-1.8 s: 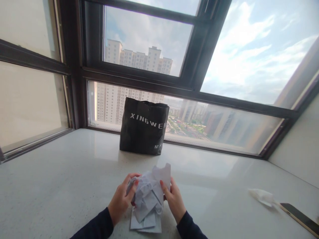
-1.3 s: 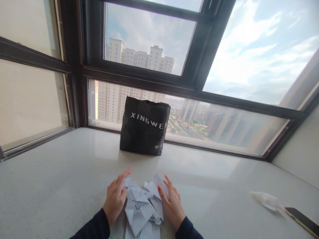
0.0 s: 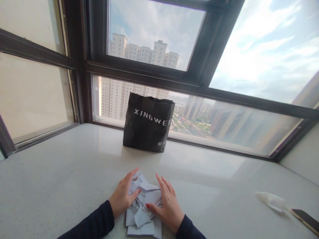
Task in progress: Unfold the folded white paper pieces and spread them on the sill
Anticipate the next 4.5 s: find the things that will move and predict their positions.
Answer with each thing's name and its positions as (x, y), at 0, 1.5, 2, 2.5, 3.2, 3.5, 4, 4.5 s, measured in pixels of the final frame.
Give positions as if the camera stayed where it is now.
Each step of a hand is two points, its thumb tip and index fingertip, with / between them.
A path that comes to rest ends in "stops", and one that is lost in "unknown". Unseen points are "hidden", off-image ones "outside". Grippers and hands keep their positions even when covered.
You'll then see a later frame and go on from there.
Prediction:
pile of folded white paper pieces: (144, 206) (144, 203) (141, 193) (146, 203) (149, 191) (149, 201) (146, 212) (145, 212)
left hand: (138, 190)/(139, 171) (130, 174)/(130, 166) (135, 180)/(137, 172) (136, 181)/(137, 171) (133, 177)/(133, 168) (132, 173)/(134, 168) (141, 186)/(141, 177) (139, 182)/(141, 179)
right hand: (146, 205)/(155, 177) (162, 191)/(164, 171) (148, 205)/(146, 185) (166, 183)/(164, 174) (165, 187)/(162, 176) (167, 183)/(163, 173) (151, 201)/(153, 178) (156, 192)/(156, 176)

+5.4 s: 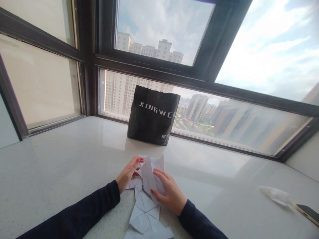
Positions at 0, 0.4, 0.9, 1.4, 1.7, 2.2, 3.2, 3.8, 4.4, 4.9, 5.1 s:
pile of folded white paper pieces: (149, 194) (151, 190) (148, 192) (149, 191) (148, 192) (147, 196) (146, 189) (144, 181) (143, 181) (134, 179) (133, 180)
left hand: (140, 160)/(144, 161) (144, 164)/(143, 160) (145, 168)/(142, 159) (138, 164)/(136, 155) (134, 165)/(133, 154) (133, 161)/(130, 151) outside/(175, 231) (163, 227)/(172, 210) (161, 221)/(169, 208) (148, 199)/(152, 195) (146, 199)/(152, 194)
right hand: (153, 191)/(152, 172) (172, 173)/(169, 163) (160, 178)/(163, 162) (172, 170)/(173, 160) (171, 175)/(173, 163) (163, 180)/(157, 183) (167, 176)/(165, 168) (144, 152)/(142, 152) (167, 163)/(168, 169) (150, 169)/(150, 171) (156, 169)/(154, 166)

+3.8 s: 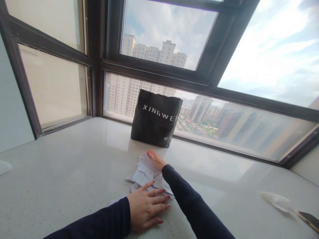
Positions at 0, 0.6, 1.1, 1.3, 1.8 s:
pile of folded white paper pieces: (147, 181) (146, 181) (138, 179) (136, 179) (134, 177)
left hand: (164, 224)/(172, 209) (162, 219)/(170, 207) (150, 198)/(155, 194) (148, 198)/(154, 193) (157, 214)/(161, 201)
right hand: (147, 154)/(145, 153) (169, 165)/(169, 170) (153, 170)/(152, 172) (158, 170)/(156, 167) (152, 176)/(149, 173)

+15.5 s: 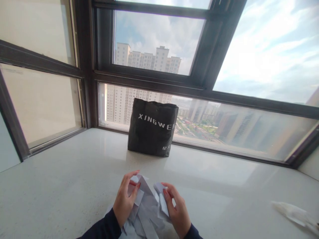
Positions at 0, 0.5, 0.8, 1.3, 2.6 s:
left hand: (137, 184)/(138, 174) (134, 183)/(137, 176) (135, 186)/(140, 180) (136, 188)/(142, 183) (145, 191)/(145, 187)
right hand: (164, 192)/(160, 187) (170, 190)/(166, 181) (169, 191)/(164, 180) (151, 208)/(154, 186) (173, 188)/(171, 186)

